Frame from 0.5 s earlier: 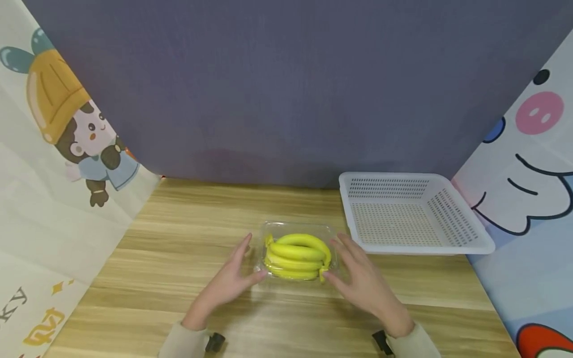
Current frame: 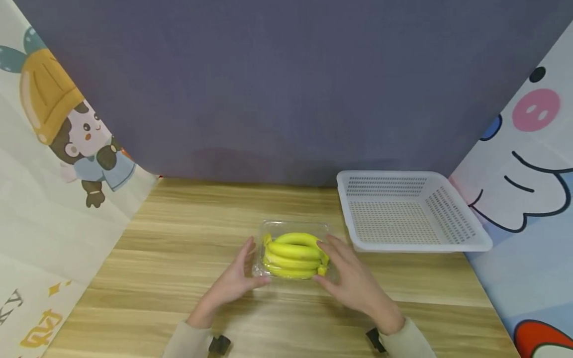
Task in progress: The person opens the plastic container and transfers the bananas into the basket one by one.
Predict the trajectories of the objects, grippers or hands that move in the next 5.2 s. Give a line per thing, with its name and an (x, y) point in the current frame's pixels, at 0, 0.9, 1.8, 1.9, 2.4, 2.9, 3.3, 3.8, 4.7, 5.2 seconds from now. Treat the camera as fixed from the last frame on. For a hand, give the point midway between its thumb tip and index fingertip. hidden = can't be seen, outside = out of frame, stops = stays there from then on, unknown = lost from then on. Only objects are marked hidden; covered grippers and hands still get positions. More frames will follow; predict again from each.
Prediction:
right hand: (319, 261) (309, 267) (311, 268) (311, 268) (311, 268) (310, 267) (312, 263) (314, 256) (318, 245) (320, 240)

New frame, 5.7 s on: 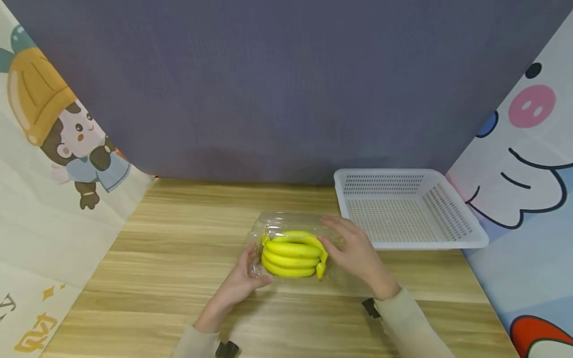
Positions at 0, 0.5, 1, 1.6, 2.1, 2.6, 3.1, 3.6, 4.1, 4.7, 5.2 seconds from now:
clear plastic clamshell container: (293, 245) (294, 245) (295, 244) (294, 241) (294, 237) stops
right hand: (323, 232) (329, 226) (333, 221) (334, 209) (334, 197) (334, 192) (339, 190) (344, 191) (331, 201) (317, 216) (308, 224)

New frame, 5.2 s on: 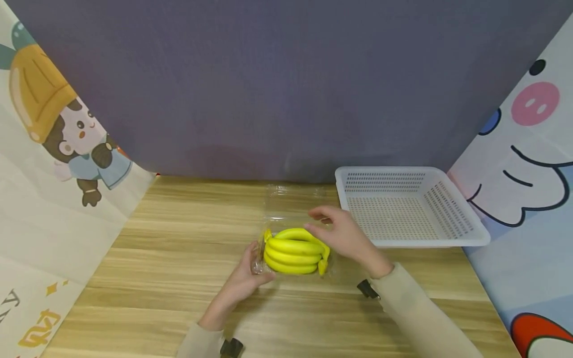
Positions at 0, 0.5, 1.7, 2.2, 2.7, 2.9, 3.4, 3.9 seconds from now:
right hand: (309, 222) (303, 227) (295, 243) (294, 249) (294, 250) (294, 250) (291, 251) (287, 255)

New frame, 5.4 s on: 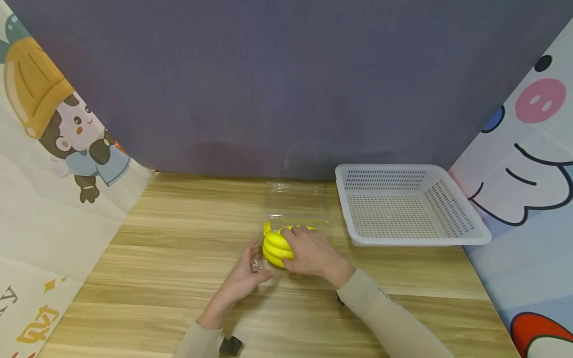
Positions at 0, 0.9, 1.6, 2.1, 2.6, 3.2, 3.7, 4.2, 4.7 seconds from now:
bunch of three yellow bananas: (289, 250) (289, 246) (297, 232) (306, 222) (315, 213) (333, 197) (348, 187) (362, 182) (372, 183)
right hand: (286, 252) (289, 250) (301, 235) (310, 223) (319, 212) (339, 196) (353, 185) (368, 180) (379, 180)

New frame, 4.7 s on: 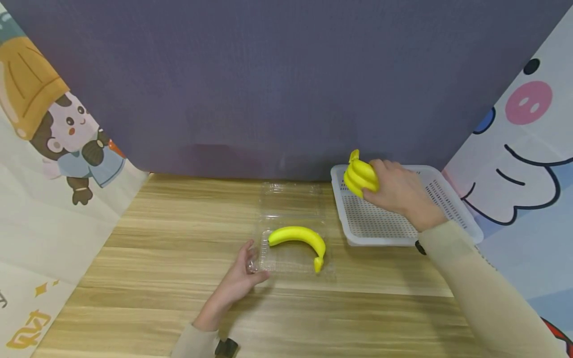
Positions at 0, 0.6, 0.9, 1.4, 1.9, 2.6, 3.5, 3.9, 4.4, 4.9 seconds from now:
bunch of three yellow bananas: (366, 183) (369, 194) (368, 199) (367, 207) (366, 207) (367, 208) (366, 211) (366, 215) (368, 218) (370, 219)
right hand: (374, 181) (375, 193) (374, 198) (371, 206) (370, 207) (369, 207) (367, 209) (365, 211) (366, 207) (362, 203)

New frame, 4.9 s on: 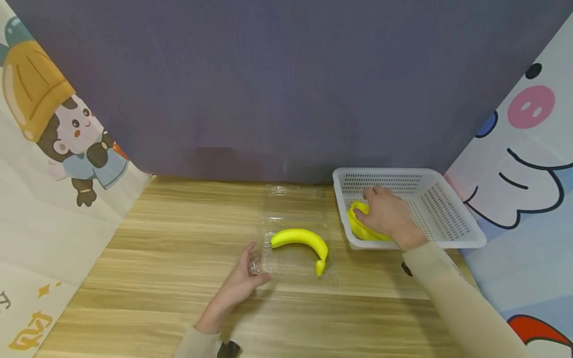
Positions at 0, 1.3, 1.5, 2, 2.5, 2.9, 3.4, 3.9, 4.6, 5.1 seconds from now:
right hand: (365, 206) (335, 214) (329, 216) (312, 222) (307, 228) (305, 231) (305, 238) (305, 241) (298, 246) (299, 247)

